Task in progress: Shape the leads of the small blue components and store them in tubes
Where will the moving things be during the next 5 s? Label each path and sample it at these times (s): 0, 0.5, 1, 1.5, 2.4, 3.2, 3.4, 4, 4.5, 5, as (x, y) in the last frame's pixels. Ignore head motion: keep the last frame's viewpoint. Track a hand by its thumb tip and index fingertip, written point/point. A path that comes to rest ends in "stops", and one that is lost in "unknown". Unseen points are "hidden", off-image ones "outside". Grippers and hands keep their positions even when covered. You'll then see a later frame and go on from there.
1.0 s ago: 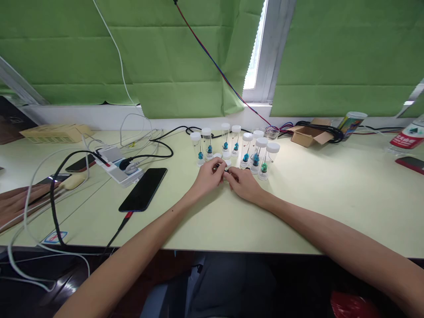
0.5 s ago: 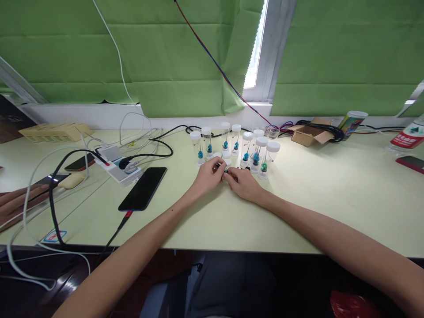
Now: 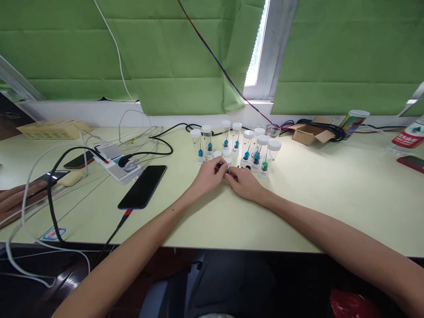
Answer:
right hand: (225, 174)/(230, 182) (227, 172)/(228, 182) (228, 167)/(230, 182) (226, 171)/(225, 173) (227, 169)/(228, 177) (228, 167)/(230, 179) (226, 170)/(227, 170) (228, 166)/(231, 179) (227, 170)/(226, 173) (224, 172)/(225, 170)

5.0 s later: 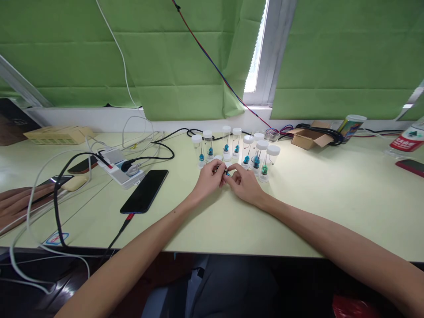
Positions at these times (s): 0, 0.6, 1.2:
right hand: (225, 176)/(226, 174) (229, 171)/(232, 185) (227, 173)/(228, 180)

